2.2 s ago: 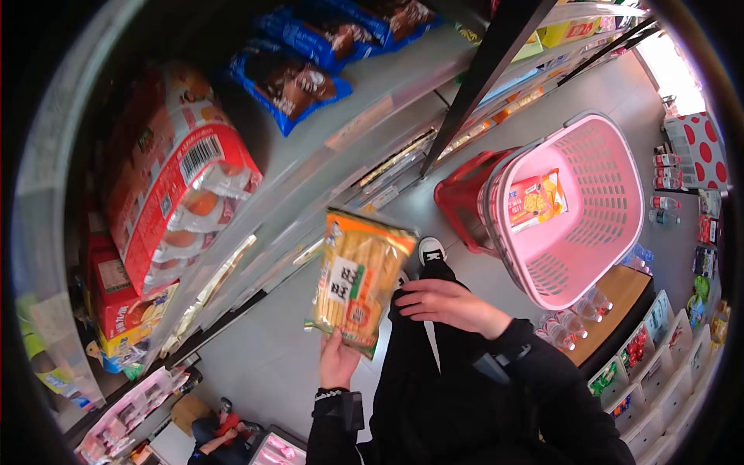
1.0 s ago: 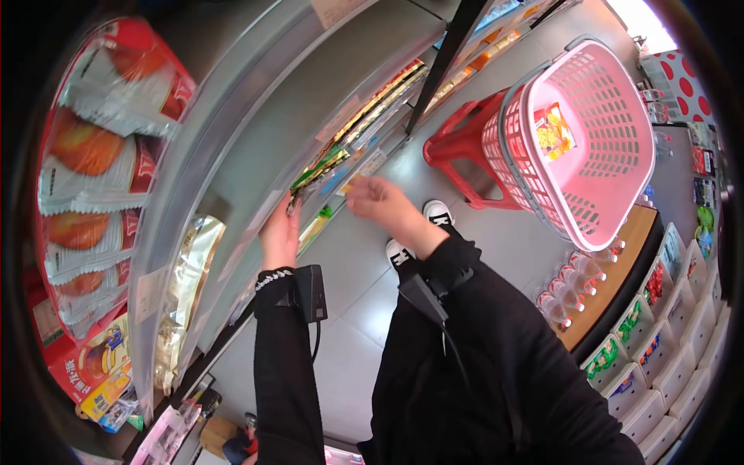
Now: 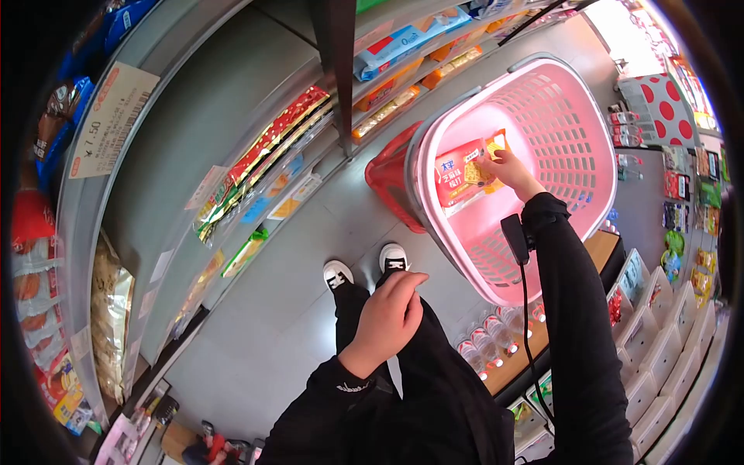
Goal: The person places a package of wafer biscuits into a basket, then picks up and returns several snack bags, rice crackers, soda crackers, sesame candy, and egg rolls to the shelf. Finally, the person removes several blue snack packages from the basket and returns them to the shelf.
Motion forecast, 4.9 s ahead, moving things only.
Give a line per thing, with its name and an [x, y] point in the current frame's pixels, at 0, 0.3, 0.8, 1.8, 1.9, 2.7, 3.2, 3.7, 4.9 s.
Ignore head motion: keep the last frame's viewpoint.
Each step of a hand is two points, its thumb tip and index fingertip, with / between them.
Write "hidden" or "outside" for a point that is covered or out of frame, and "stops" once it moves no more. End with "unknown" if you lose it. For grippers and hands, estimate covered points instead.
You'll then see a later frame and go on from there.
pink soda cracker pack: [463, 172] [464, 172] [484, 168] [171, 194] [175, 191] [180, 152] stops
orange and white wafer pack: [491, 157] [491, 157] [491, 157] [491, 157] [491, 157] [491, 157] [465, 176] [479, 172] [311, 372]
left hand: [412, 294]/[419, 277] [385, 298]/[387, 280] [395, 291]/[396, 275] [127, 260]/[132, 238] [123, 251]/[128, 232] [198, 310]/[179, 283] [398, 281]/[406, 264] [386, 278]/[388, 263] [264, 419]/[254, 385]
right hand: [477, 159]/[494, 155] [486, 154]/[487, 160] [524, 158]/[526, 159] [199, 132]/[210, 120] [201, 135]/[214, 120] [496, 147]/[475, 127] [503, 157]/[511, 152] [522, 156]/[528, 160] [402, 345]/[396, 335]

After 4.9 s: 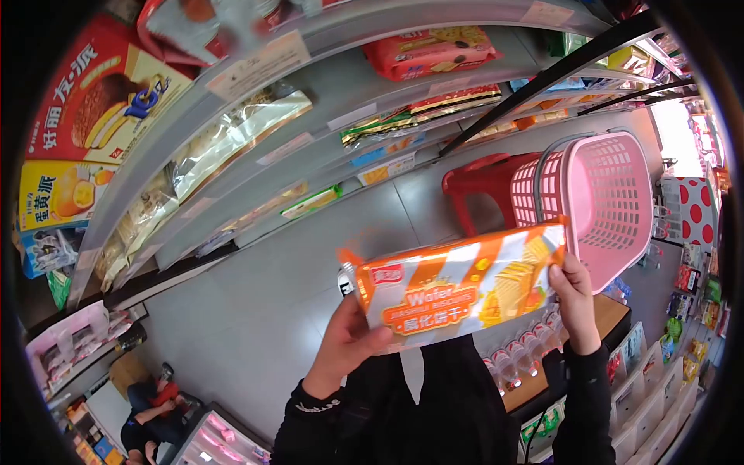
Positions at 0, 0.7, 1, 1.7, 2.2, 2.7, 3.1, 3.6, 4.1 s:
orange and white wafer pack: [460, 286] [334, 288] [308, 272] [269, 182] [273, 172] [276, 171] [264, 176] stops
left hand: [389, 332]/[385, 291] [271, 321]/[277, 301] [248, 303]/[257, 287] [211, 202]/[207, 193] [222, 186]/[224, 181] [217, 194]/[219, 188] [278, 289]/[282, 276] [314, 327]/[317, 315] [293, 345]/[296, 336]
right hand: [552, 268]/[542, 263] [401, 285]/[403, 280] [370, 279]/[373, 262] [314, 164]/[320, 144] [317, 160]/[314, 147] [322, 163]/[316, 145] [343, 269]/[337, 252] [331, 322]/[327, 310] [331, 342]/[326, 334]

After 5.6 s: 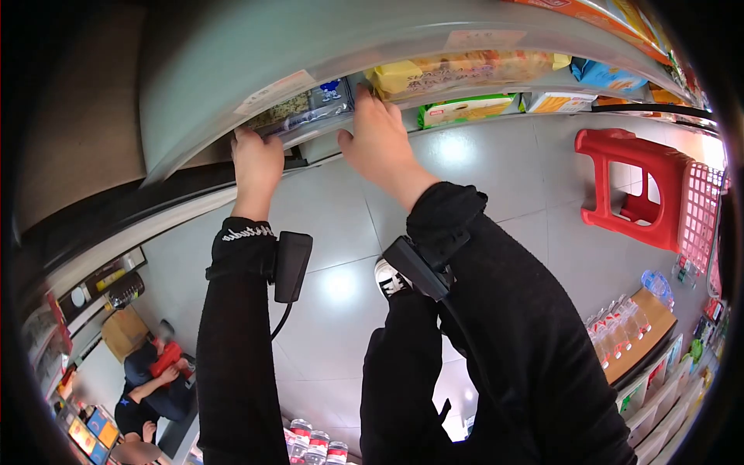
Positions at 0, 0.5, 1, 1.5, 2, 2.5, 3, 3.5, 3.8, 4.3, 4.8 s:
clear sesame candy bag: [299, 110] [296, 115] [285, 135] [364, 286] [482, 388] [705, 297] hidden hidden [713, 216] hidden hidden
left hand: [269, 133]/[241, 121] [259, 118]/[244, 105] [242, 136]/[242, 143] [311, 355]/[322, 343] [404, 445]/[399, 403] [673, 392]/[660, 341] unknown
right hand: [344, 132]/[363, 93] [319, 124]/[337, 115] [322, 119]/[331, 102] [441, 358]/[439, 344] [549, 446]/[547, 434] [692, 381]/[696, 366] unknown

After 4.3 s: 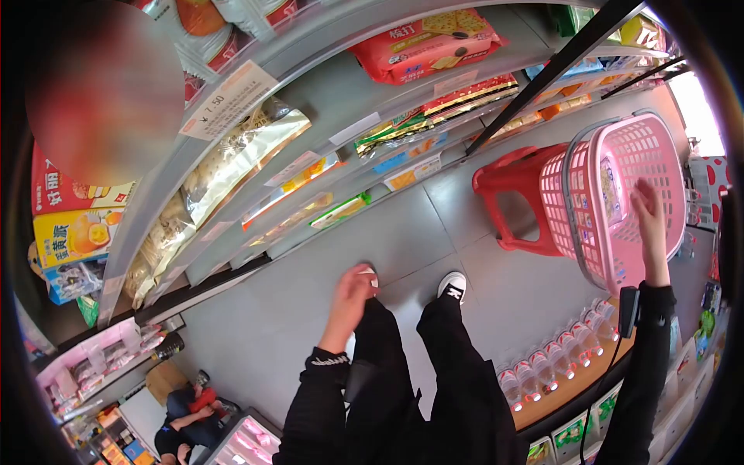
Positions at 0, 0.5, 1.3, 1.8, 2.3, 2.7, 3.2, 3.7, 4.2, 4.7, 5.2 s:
yellow sachima snack bag: [291, 220] [291, 220] [286, 236] [352, 278] [651, 201] [674, 219] [627, 214] [623, 196] stops
left hand: [365, 280]/[367, 267] [262, 246]/[255, 237] [268, 268]/[258, 254] [316, 311]/[303, 294] [575, 308]/[546, 223] [650, 234]/[646, 230] [630, 232]/[620, 229] [642, 233]/[628, 209] [393, 308]/[399, 295] [280, 266]/[280, 260] [254, 211]/[246, 210]
right hand: [635, 196]/[637, 182] [327, 223]/[335, 199] [311, 240]/[314, 211] [394, 292]/[404, 252] [691, 266]/[717, 228] [677, 178]/[678, 178] [622, 189]/[621, 200] [644, 198]/[645, 184] [497, 296]/[495, 276] [328, 247]/[335, 227] [304, 176]/[316, 171]

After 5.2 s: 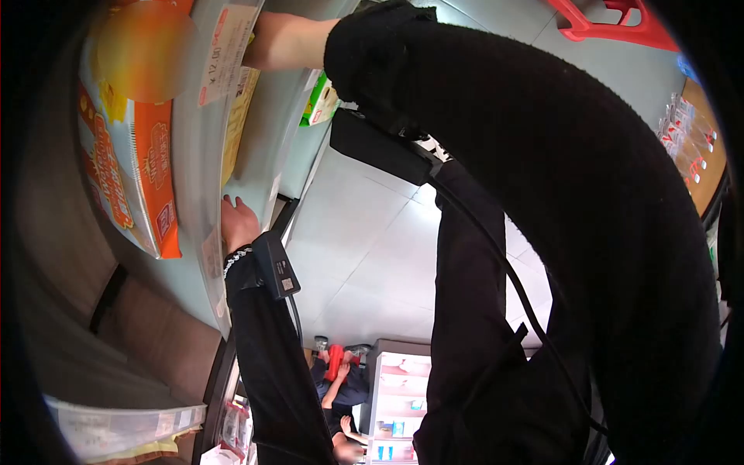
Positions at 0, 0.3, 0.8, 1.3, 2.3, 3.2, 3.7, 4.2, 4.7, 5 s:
yellow sachima snack bag: [237, 122] [236, 120] [255, 137] [463, 133] hidden hidden hidden hidden hidden hidden
left hand: [200, 186]/[201, 189] [205, 181]/[208, 176] [222, 211]/[232, 192] [391, 270]/[378, 238] unknown
right hand: [217, 64]/[238, 45] [225, 88]/[249, 57] [255, 111]/[279, 74] [583, 158]/[575, 93] unknown

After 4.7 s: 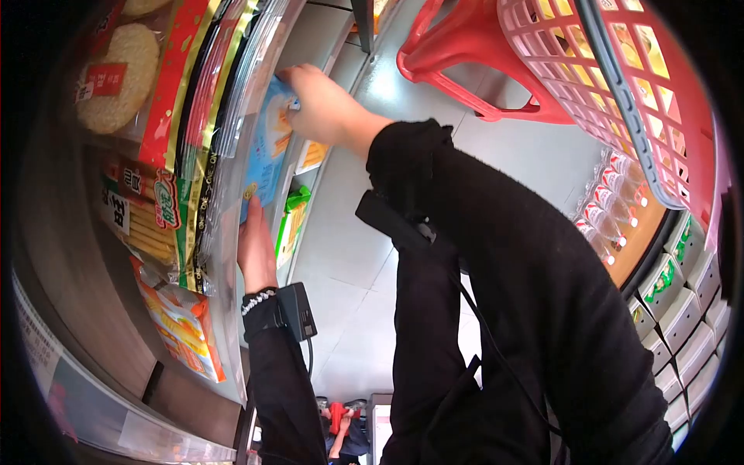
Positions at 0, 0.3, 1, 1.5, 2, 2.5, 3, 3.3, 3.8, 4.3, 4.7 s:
light blue egg roll pack: [269, 145] [279, 180] [687, 344] hidden hidden hidden hidden hidden hidden hidden hidden
light blue egg roll pack: hidden hidden hidden hidden hidden hidden hidden [259, 117] [246, 139] [284, 158] [516, 344]
left hand: [257, 201]/[235, 190] [274, 244]/[249, 232] unknown
right hand: [290, 111]/[281, 78] [320, 156]/[317, 118] unknown

